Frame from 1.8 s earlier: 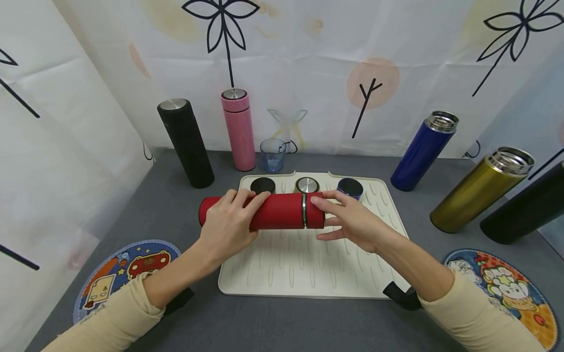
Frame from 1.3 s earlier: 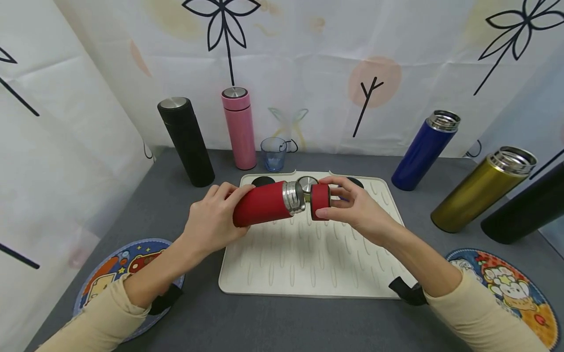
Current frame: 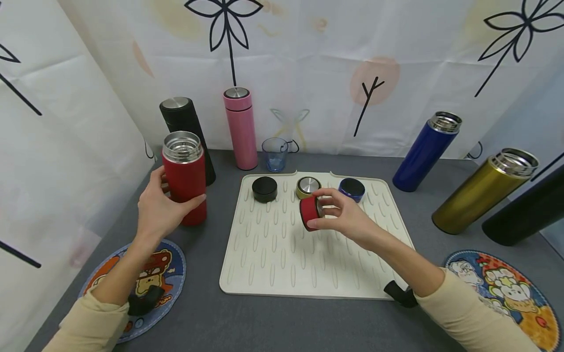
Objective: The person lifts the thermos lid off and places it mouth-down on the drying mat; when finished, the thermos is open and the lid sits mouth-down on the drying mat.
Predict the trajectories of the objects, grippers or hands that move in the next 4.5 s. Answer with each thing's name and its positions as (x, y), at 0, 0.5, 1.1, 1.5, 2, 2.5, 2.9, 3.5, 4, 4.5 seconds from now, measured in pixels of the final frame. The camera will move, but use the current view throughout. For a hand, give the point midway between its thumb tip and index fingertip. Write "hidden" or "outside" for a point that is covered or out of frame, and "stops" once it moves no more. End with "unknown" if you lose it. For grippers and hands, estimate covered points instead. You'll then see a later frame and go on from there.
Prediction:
red thermos body: (187, 183) (155, 175) (135, 179) (131, 179) stops
red thermos lid: (311, 212) (305, 212) (287, 217) (276, 222) (264, 228) stops
left hand: (183, 180) (149, 172) (129, 174) (124, 175) (122, 174) (99, 159) (102, 157) (172, 158) (173, 151) (178, 143)
right hand: (310, 208) (302, 208) (283, 214) (270, 219) (256, 228) (250, 229) (250, 231) (253, 232) (254, 230) (266, 215)

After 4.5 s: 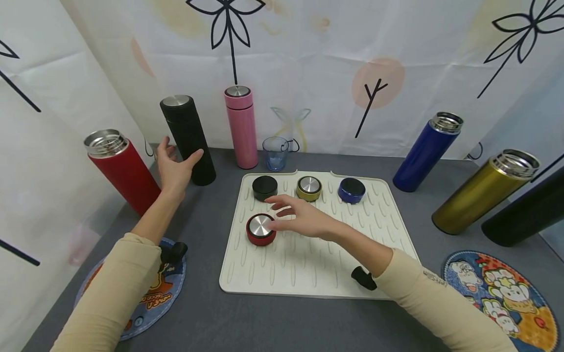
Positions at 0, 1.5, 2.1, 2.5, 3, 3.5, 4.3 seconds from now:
matte black thermos body: (191, 146) (206, 142) (235, 165) (247, 177) (247, 184) (248, 186) (251, 191)
black lid with steel top: (177, 105) (200, 103) (269, 147) (294, 177) (303, 194) (307, 200) (310, 200)
left hand: (178, 141) (207, 138) (237, 162) (251, 177) (257, 183) (259, 186) (263, 192)
right hand: (266, 214) (304, 212) (310, 201) (310, 188) (311, 184) (310, 193) (308, 202)

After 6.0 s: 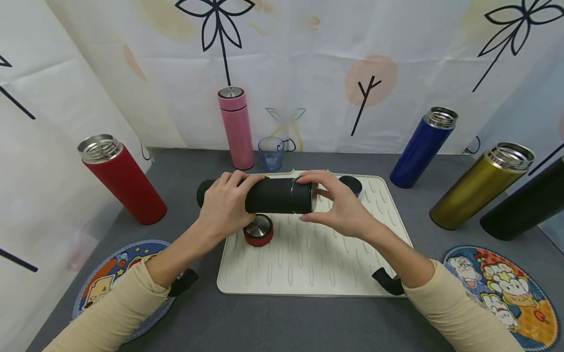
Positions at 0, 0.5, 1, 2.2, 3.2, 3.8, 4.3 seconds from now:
matte black thermos body: (245, 195) (244, 193) (242, 193) (239, 184) (208, 156) (199, 154) (197, 152)
black lid with steel top: (304, 196) (304, 196) (303, 197) (310, 195) (312, 215) (312, 224) (310, 226)
left hand: (256, 195) (254, 192) (253, 193) (238, 183) (206, 155) (197, 151) (194, 147)
right hand: (299, 202) (306, 184) (305, 191) (312, 191) (309, 211) (306, 223) (303, 226)

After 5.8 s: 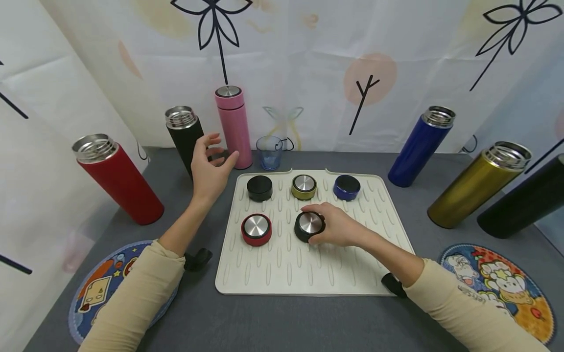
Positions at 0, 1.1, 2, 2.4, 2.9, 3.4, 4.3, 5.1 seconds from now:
pink thermos body: (236, 135) (237, 135) (240, 135) (247, 138) (244, 135) (244, 129) (254, 140) (265, 164)
pink thermos lid: (229, 96) (229, 96) (237, 97) (253, 104) (251, 107) (252, 109) (273, 126) (317, 171)
left hand: (224, 143) (229, 124) (236, 116) (248, 121) (246, 122) (247, 123) (258, 136) (291, 167)
right hand: (305, 226) (306, 227) (306, 226) (308, 223) (308, 227) (311, 227) (316, 197) (330, 166)

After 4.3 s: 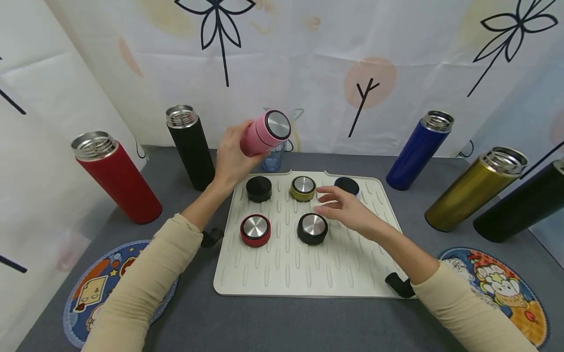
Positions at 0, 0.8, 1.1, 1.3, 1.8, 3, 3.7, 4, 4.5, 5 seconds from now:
pink thermos body: (255, 141) (266, 164) (273, 169) (275, 171) (278, 181) stops
pink thermos lid: (274, 127) (318, 172) (326, 181) (328, 183) (335, 186) (340, 186) stops
left hand: (259, 137) (291, 168) (298, 173) (301, 176) (298, 182) (300, 183) (297, 181) stops
right hand: (316, 199) (331, 168) (329, 172) (330, 175) (335, 177) (338, 175) (334, 181) (338, 169) (336, 177) (339, 184)

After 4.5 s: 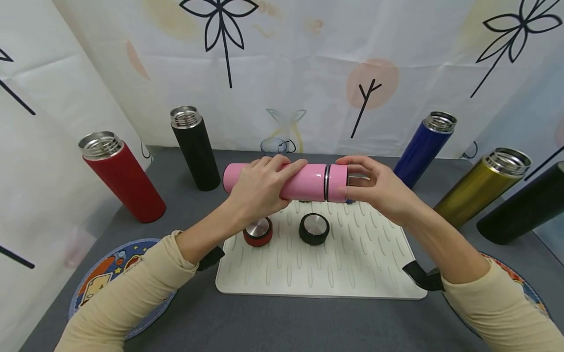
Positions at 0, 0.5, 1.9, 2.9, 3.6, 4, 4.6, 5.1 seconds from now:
pink thermos body: (276, 181) (277, 181) (283, 179) (262, 136) (253, 131) (248, 129) (242, 133) (242, 135)
pink thermos lid: (337, 183) (340, 183) (356, 185) (358, 202) (358, 224) (360, 229) stops
left hand: (296, 180) (296, 181) (290, 180) (263, 131) (254, 124) (247, 121) (243, 124) (240, 127)
right hand: (337, 177) (340, 184) (357, 190) (354, 199) (351, 224) (353, 230) stops

